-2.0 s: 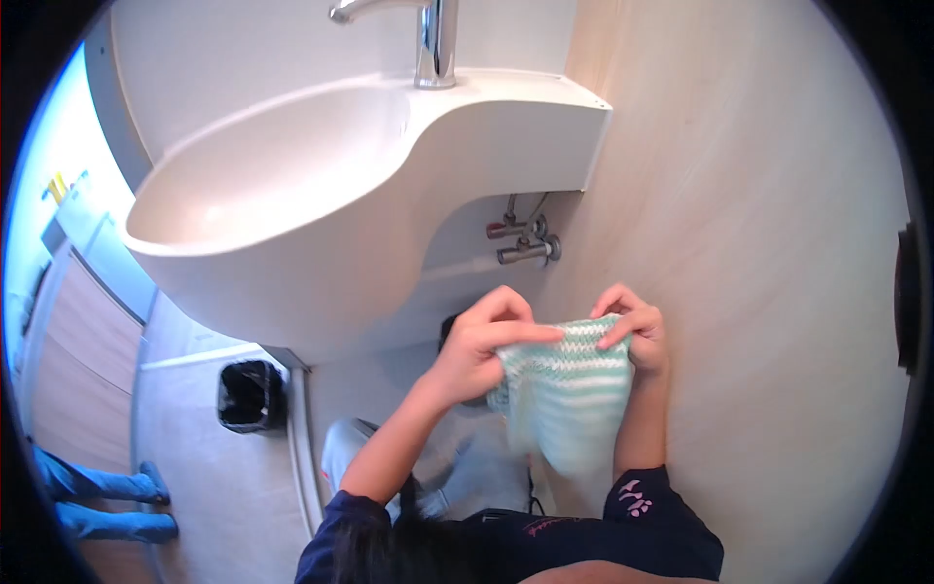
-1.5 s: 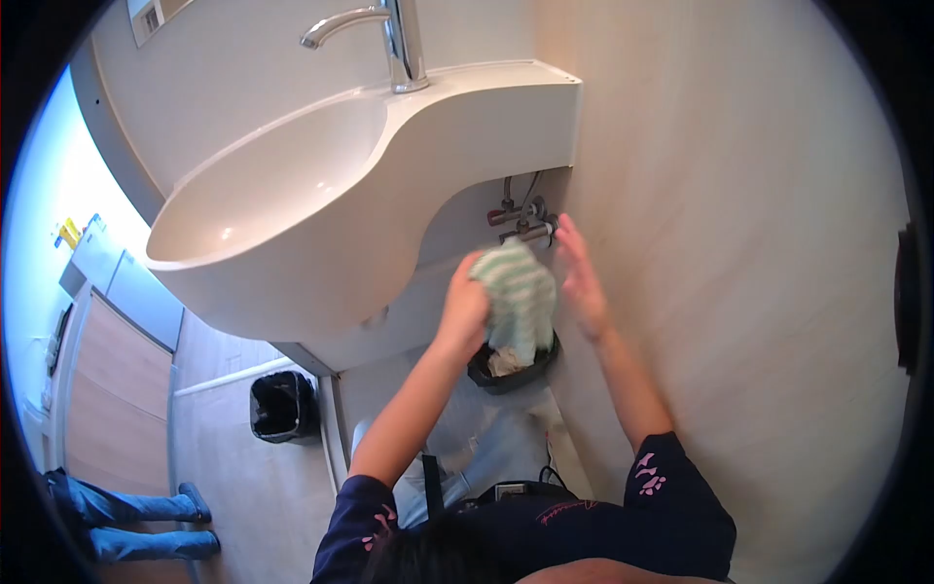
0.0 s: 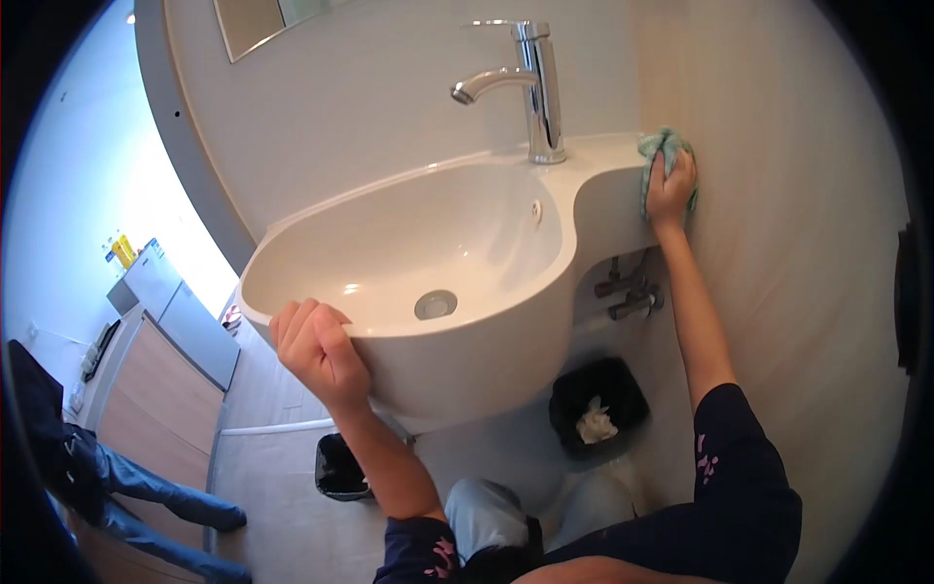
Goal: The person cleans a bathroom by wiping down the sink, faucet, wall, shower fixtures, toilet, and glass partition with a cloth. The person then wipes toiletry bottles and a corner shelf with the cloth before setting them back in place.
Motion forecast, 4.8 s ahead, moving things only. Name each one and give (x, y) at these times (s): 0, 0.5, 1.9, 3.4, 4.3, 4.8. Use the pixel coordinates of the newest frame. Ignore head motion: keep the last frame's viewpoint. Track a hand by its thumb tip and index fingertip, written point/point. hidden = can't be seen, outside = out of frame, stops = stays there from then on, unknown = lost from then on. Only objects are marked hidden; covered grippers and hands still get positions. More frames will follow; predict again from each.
green and white striped cloth: (664, 161) (533, 309) (631, 168) (535, 288) (395, 370) (487, 281)
left hand: (330, 313)/(341, 334) (331, 312)/(344, 334) (331, 316)/(343, 331) (348, 323)/(357, 338) (376, 329)/(351, 326) (488, 181)/(486, 129)
right hand: (648, 160)/(652, 147) (541, 295)/(534, 267) (620, 167)/(626, 150) (553, 297)/(546, 276) (540, 253)/(544, 266) (597, 229)/(572, 172)

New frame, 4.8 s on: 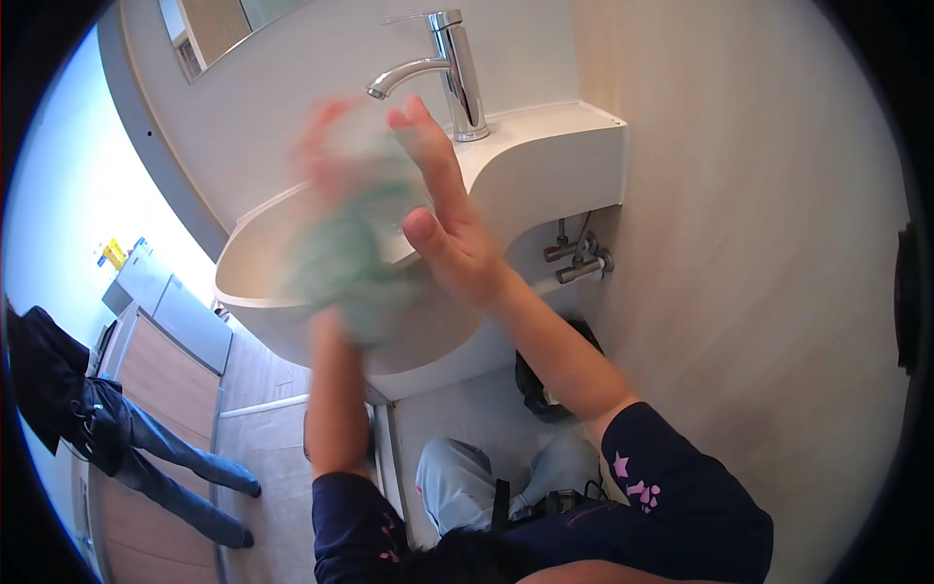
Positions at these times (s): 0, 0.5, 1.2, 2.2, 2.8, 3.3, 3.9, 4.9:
green and white striped cloth: (347, 251) (440, 56) (475, 112) (402, 101) (540, 195) (514, 351) (496, 312) (449, 436)
left hand: (332, 179)/(346, 134) (384, 249)/(381, 267) (384, 249)/(382, 277) (391, 254)/(383, 282) (396, 258)/(391, 284) (397, 262)/(387, 289) (346, 283)/(349, 277) (449, 425)/(439, 401)
right hand: (427, 200)/(418, 154) (463, 18)/(469, 16) (474, 80)/(494, 81) (404, 72)/(406, 52) (541, 182)/(551, 154) (527, 323)/(518, 306) (487, 293)/(498, 291) (471, 420)/(454, 408)

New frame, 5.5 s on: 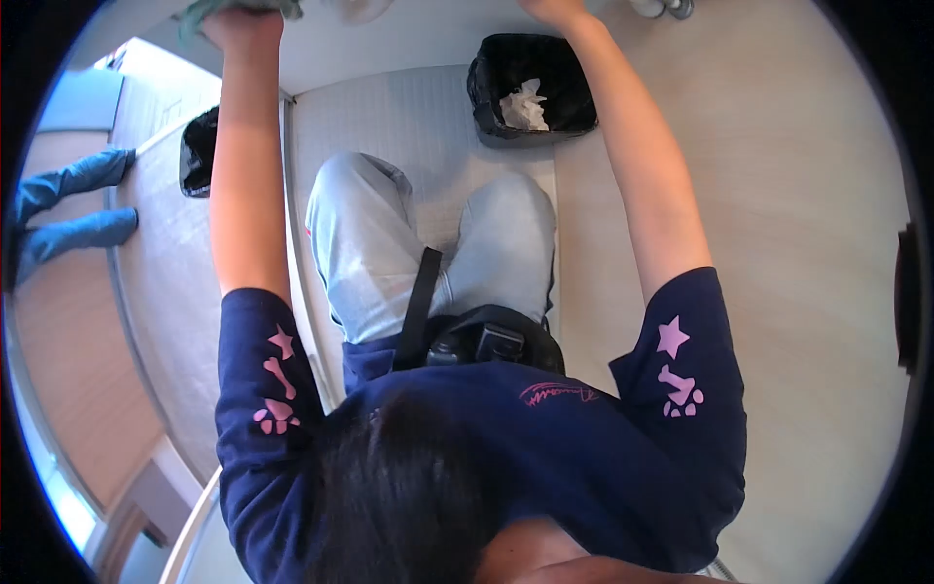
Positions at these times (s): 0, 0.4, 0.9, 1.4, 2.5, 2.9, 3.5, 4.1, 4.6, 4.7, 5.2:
green and white striped cloth: (226, 10) outside (276, 19) outside (730, 512) (819, 545) outside (591, 453) outside outside outside
metal shower hose: outside outside outside outside outside outside (656, 554) (680, 515) (700, 496) stops
left hand: (211, 3)/outside outside outside outside (699, 485)/(712, 534) (772, 540)/(791, 563) outside (664, 568)/(673, 560) (672, 550)/(687, 547) (675, 543)/(690, 540) (682, 558)/(685, 543)
right hand: outside outside (543, 113)/(570, 73) (740, 514)/(756, 537) (613, 577)/outside outside outside (581, 450)/(596, 464) outside outside outside

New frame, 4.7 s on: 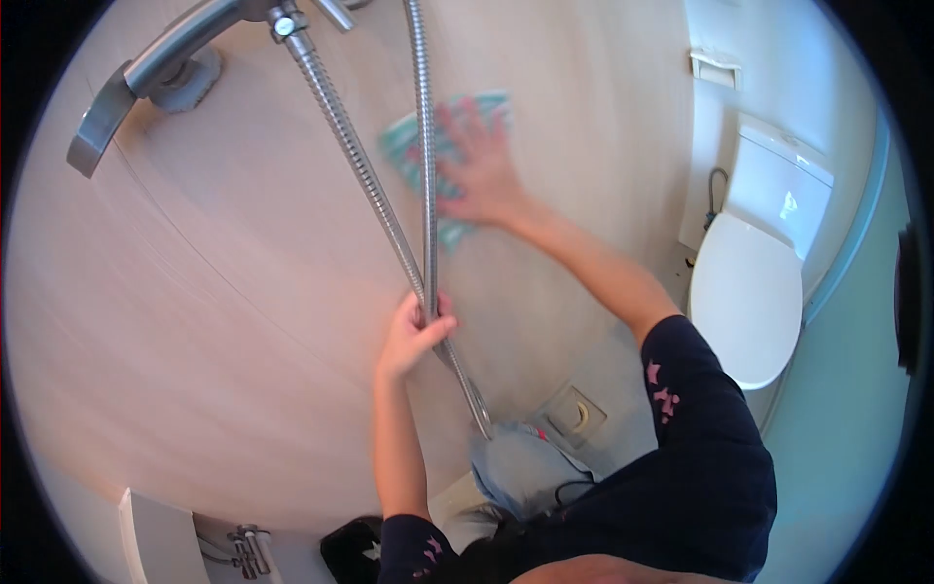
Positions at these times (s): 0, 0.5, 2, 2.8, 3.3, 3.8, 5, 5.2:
green and white striped cloth: (445, 153) (531, 74) (488, 106) (279, 91) (321, 89) outside (451, 185) (434, 180)
metal shower hose: (430, 310) (432, 309) (445, 300) (471, 305) (469, 315) stops
left hand: (450, 313)/(439, 295) (428, 327)/(432, 319) (435, 321)/(436, 318) (125, 141)/(91, 74) (148, 81)/(125, 67) (144, 83)/(129, 49) (301, 289)/(277, 256) (300, 295)/(278, 265)
right hand: (437, 177)/(433, 130) (529, 52)/(521, 40) (482, 92)/(504, 64) (307, 107)/(263, 79) (329, 27)/(294, 31) outside (436, 219)/(421, 175) (417, 222)/(402, 190)

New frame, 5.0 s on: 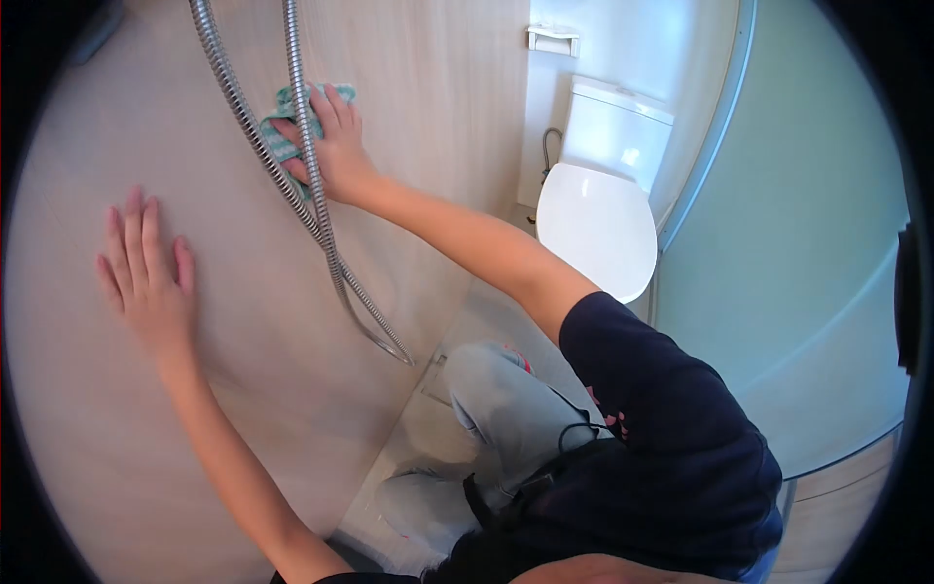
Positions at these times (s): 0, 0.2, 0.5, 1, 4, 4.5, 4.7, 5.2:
green and white striped cloth: (304, 128) (288, 129) (333, 78) (470, 40) hidden hidden hidden (619, 250)
left hand: (167, 234)/(149, 192) (165, 243)/(148, 203) (165, 254)/(139, 216) (188, 225)/(134, 203) unknown
right hand: (289, 165)/(278, 120) (271, 171)/(260, 139) (328, 101)/(322, 80) (455, 31)/(452, 28) unknown

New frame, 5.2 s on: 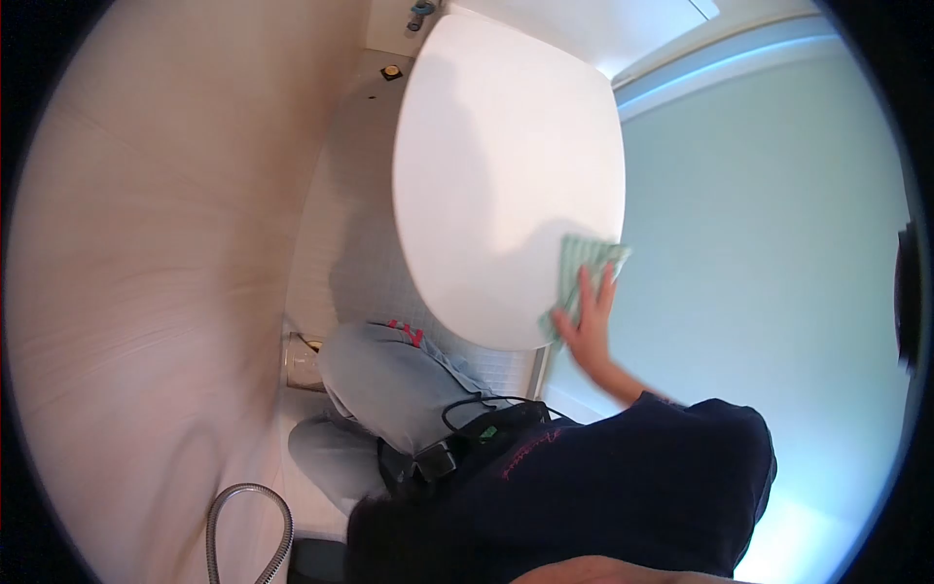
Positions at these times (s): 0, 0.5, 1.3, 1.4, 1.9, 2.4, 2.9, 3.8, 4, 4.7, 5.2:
green and white striped cloth: (587, 274) (418, 44) (414, 34) (463, 24) (593, 187) (559, 192) (560, 279) (528, 282) (438, 297) (408, 298) (382, 312)
left hand: (217, 583)/(196, 579) outside (301, 576)/(283, 570) (299, 570)/(281, 564) (285, 521)/(266, 507) (263, 515)/(231, 490) (488, 209)/(499, 166) (403, 187)/(397, 158) (315, 257)/(295, 230) (194, 473)/(165, 488) (171, 440)/(138, 459)
right hand: (554, 305)/(579, 263) (388, 57)/(405, 40) (404, 35)/(416, 16) (453, 16)/(469, 6) (582, 201)/(602, 179) (566, 181)/(557, 170) (557, 283)/(552, 261) (519, 261)/(518, 254) (470, 266)/(434, 261) (434, 276)/(399, 280) (402, 335)/(383, 316)

